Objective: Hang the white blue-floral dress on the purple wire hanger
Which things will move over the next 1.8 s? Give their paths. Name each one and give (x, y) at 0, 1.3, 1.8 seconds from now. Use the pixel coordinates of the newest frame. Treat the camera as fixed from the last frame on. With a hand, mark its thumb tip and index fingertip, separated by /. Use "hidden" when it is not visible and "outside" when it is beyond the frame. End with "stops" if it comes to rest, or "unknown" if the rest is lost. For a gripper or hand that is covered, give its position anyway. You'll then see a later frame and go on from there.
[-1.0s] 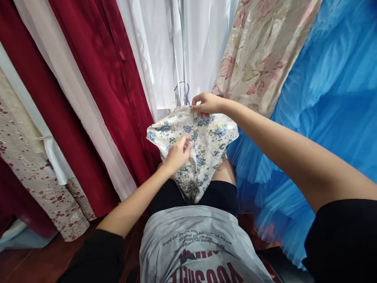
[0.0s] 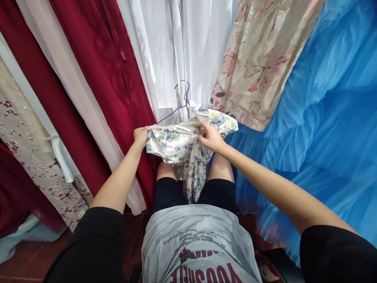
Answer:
white blue-floral dress: (193, 147) (197, 174) (209, 187)
right hand: (202, 137)/(196, 127) (201, 153)/(201, 156) (206, 146)/(210, 157)

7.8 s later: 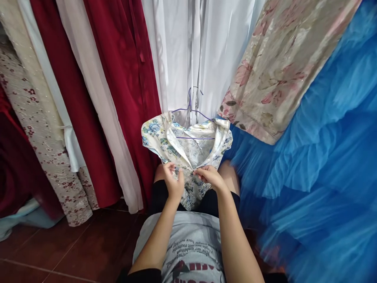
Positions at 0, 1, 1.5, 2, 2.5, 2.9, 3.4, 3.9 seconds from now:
white blue-floral dress: (187, 157) (192, 156) (191, 153) (195, 159) (195, 179) (227, 181) (231, 170) (192, 166)
left hand: (180, 170)/(176, 165) (190, 153)/(191, 150) (167, 111)/(168, 112) unknown
right hand: (195, 171)/(194, 176) (195, 126)/(193, 129) (192, 141)/(194, 147) (206, 153)/(207, 159) (200, 156)/(193, 165) (238, 156)/(237, 153) (245, 139)/(246, 138) (206, 125)/(208, 125)

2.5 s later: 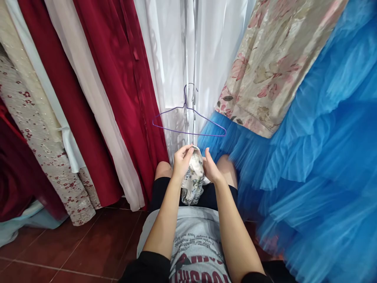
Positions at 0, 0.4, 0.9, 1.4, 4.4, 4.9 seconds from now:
white blue-floral dress: (193, 175) (225, 175) (229, 164) (190, 161) (191, 152) (193, 152)
left hand: (195, 148)/(195, 146) (203, 177)/(198, 182) (205, 173)/(198, 174) (172, 145)/(163, 149) unknown
right hand: (198, 151)/(191, 161) (235, 150)/(234, 147) (242, 133)/(243, 132) (203, 120)/(205, 121) (221, 133)/(222, 113) (196, 159)/(198, 163)

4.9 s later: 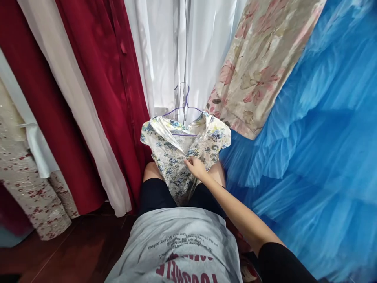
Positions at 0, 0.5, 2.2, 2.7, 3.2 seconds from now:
white blue-floral dress: (185, 153) (188, 152) (188, 152) (188, 151) (198, 156)
right hand: (187, 160)/(189, 164) (186, 157)/(185, 161) (188, 129)/(193, 136) (186, 147)/(188, 152) (207, 153)/(210, 157)

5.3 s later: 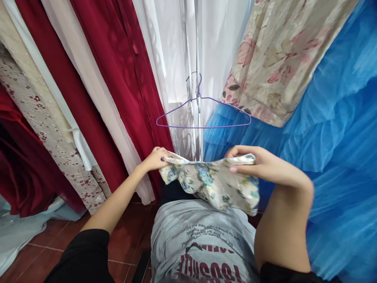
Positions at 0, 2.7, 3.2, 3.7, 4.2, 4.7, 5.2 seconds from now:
white blue-floral dress: (213, 181) (182, 159) (185, 150) (186, 146) (189, 149) (191, 146) (191, 144)
purple wire hanger: (201, 112) hidden hidden (189, 105) stops
right hand: (234, 170)/(230, 162) (207, 231)/(186, 180) (201, 182)/(188, 163) (201, 153)/(203, 159) (204, 160)/(206, 167) (200, 138)/(201, 142) (195, 112)/(196, 116)

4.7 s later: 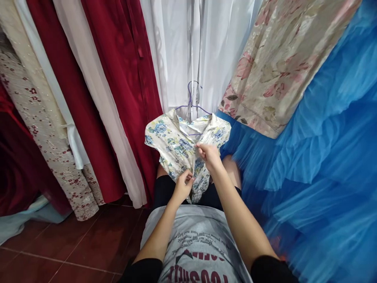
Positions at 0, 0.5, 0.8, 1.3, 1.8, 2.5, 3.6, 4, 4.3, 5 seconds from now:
white blue-floral dress: (188, 152) (189, 150) (191, 152) (191, 146) (200, 151) (193, 177) (203, 169) (215, 153) (198, 160) (191, 152)
left hand: (195, 178)/(192, 180) (186, 162)/(183, 161) (192, 118)/(196, 119) (174, 105)/(176, 105) (167, 151)/(168, 150) (193, 149)/(193, 148) (188, 165)/(186, 168) (203, 149)/(201, 146) (182, 155)/(188, 156) (149, 133)/(151, 133)
right hand: (198, 144)/(198, 149) (194, 119)/(196, 123) (195, 122)/(198, 127) (195, 136)/(197, 140) (211, 151)/(211, 156) (194, 155)/(190, 165) (228, 149)/(228, 151) (230, 115)/(228, 115) (210, 120)/(209, 119) (213, 120)/(213, 118)

